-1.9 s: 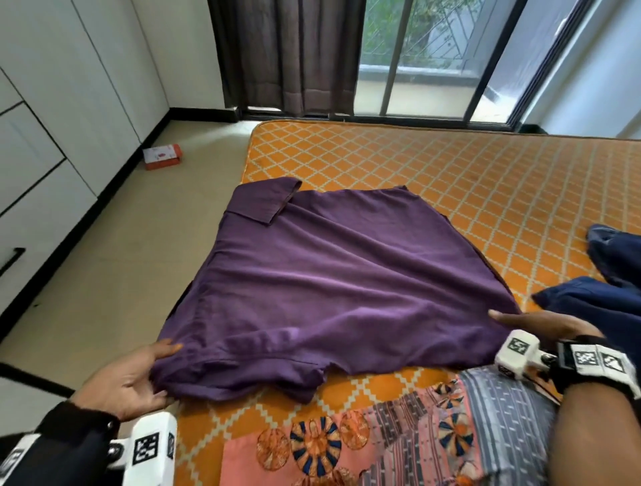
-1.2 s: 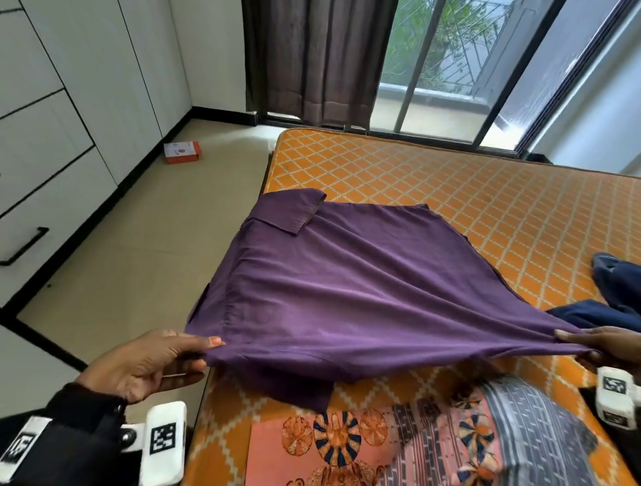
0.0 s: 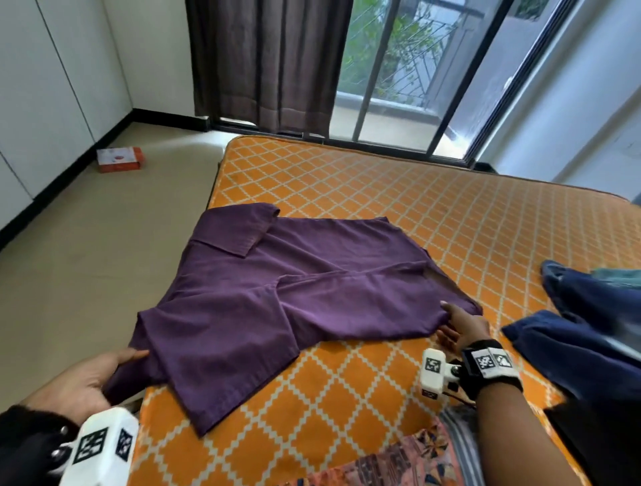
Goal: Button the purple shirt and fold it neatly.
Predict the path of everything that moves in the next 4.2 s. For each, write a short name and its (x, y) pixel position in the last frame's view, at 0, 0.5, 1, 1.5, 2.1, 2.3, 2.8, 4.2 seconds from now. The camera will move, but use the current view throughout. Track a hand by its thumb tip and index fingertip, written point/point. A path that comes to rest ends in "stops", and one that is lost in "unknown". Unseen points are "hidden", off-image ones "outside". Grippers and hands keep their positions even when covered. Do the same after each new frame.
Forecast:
purple button-up shirt: (301, 289) (322, 288) (356, 310) (353, 310) (355, 305) (358, 307) (355, 310) (340, 304)
left hand: (159, 361)/(159, 380) (189, 337)/(185, 325) (198, 367)/(185, 376) (205, 359)/(194, 358) (220, 374)/(201, 348) (194, 362)/(203, 350) (241, 358)/(255, 335) (267, 351)/(259, 339)
right hand: (436, 304)/(443, 315) (488, 324)/(499, 323) (431, 283)/(431, 285) (351, 334)/(365, 345) (364, 327)/(361, 306) (363, 337)/(361, 310) (370, 314)/(375, 316) (542, 272)/(536, 286)

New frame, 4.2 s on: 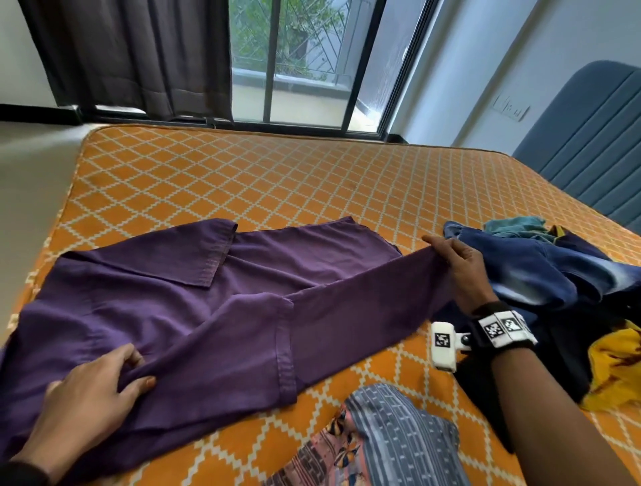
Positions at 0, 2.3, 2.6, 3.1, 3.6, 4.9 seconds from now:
purple button-up shirt: (230, 316) (243, 323) (237, 325) (236, 328) stops
left hand: (148, 392)/(130, 382) (122, 384)/(94, 404) (136, 385)/(106, 394) (57, 463)/(19, 450) (119, 454)/(141, 387) (14, 462)/(20, 452)
right hand: (432, 239)/(430, 253) (355, 328)/(339, 306) (396, 329)/(385, 301) (382, 329)/(381, 328) (224, 367)/(267, 351) (288, 333)/(293, 341)

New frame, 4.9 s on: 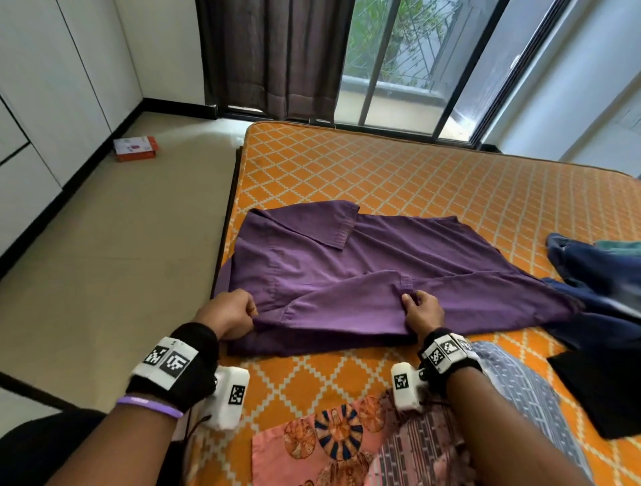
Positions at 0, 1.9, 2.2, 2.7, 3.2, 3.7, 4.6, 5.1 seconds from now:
purple button-up shirt: (371, 279) (364, 287) (365, 284) (370, 281) (366, 282) (368, 283) (373, 293) (357, 287)
left hand: (246, 325)/(252, 319) (277, 355)/(274, 324) (348, 343)/(322, 296) (374, 337)/(342, 304) (373, 335)/(344, 306) (371, 342)/(345, 307) (243, 250)/(229, 248) (247, 261)/(234, 266)
right hand: (403, 295)/(405, 303) (558, 328)/(555, 345) (574, 342)/(581, 360) (494, 323)/(492, 296) (516, 283)/(520, 289) (521, 286)/(538, 297) (401, 253)/(406, 248) (337, 230)/(339, 232)

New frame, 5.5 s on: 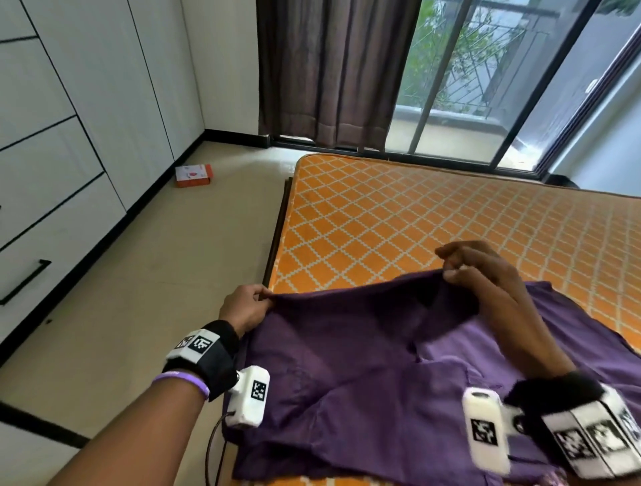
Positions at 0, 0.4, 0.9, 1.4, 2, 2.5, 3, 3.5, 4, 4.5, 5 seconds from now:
purple button-up shirt: (421, 376) (433, 380) (436, 378) (437, 380) (443, 378) (455, 380) (451, 384) (456, 392) (448, 396) (453, 390) (446, 394)
left hand: (275, 300)/(274, 301) (265, 297)/(266, 305) (416, 365)/(390, 359) (445, 355)/(397, 340) (396, 371)/(426, 341) (428, 342)/(411, 336) (417, 362)/(396, 324) (333, 321)/(325, 308) (275, 305)/(263, 309) (266, 311)/(295, 305) (277, 307)/(277, 308)
right hand: (450, 276)/(445, 282) (364, 446)/(361, 442) (557, 335)/(548, 341) (564, 310)/(568, 316) (603, 328)/(626, 331) (617, 342)/(619, 333) (564, 338)/(592, 330) (484, 317)/(482, 319) (367, 411)/(410, 419) (402, 396)/(410, 380) (465, 346)/(451, 345)

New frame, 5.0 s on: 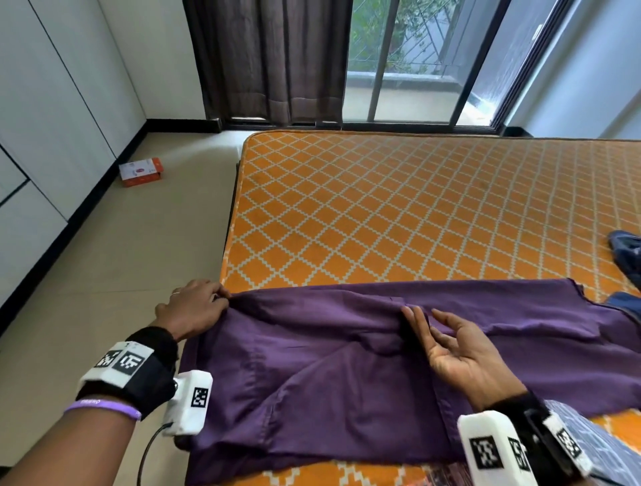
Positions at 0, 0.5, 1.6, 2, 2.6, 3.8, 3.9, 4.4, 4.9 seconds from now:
purple button-up shirt: (406, 361) (402, 362) (396, 365) (400, 364) (396, 365) (398, 360) (415, 359) (494, 364) (524, 335)
left hand: (227, 301)/(229, 302) (243, 286)/(240, 277) (309, 325)/(307, 283) (298, 307)/(314, 285) (343, 332)/(336, 296) (435, 333)/(417, 314) (476, 313)/(466, 306) (556, 292)/(538, 274) (575, 240)/(578, 238)
right hand: (418, 312)/(409, 312) (400, 320)/(415, 321) (401, 342)/(430, 313) (368, 363)/(373, 327) (371, 340)/(376, 301) (634, 369)/(635, 367) (629, 369)/(637, 376) (633, 365)/outside outside

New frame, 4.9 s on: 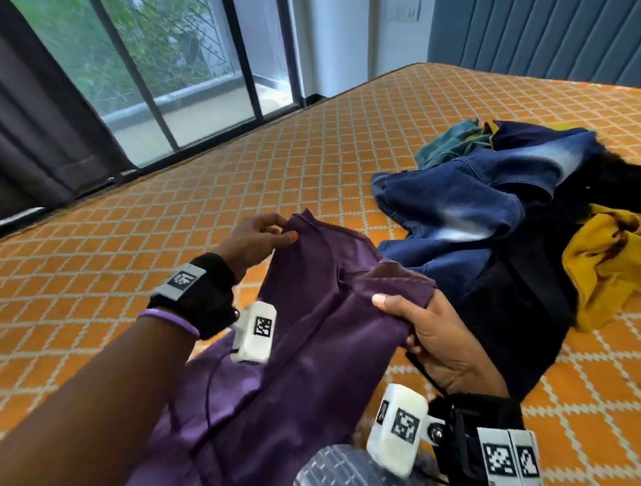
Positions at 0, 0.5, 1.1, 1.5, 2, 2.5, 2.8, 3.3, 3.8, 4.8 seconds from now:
purple button-up shirt: (290, 366) outside outside outside outside outside outside outside outside outside
left hand: (294, 236)/(291, 235) outside outside outside outside outside outside outside outside outside
right hand: (374, 297)/(374, 282) outside outside outside outside outside outside outside outside outside

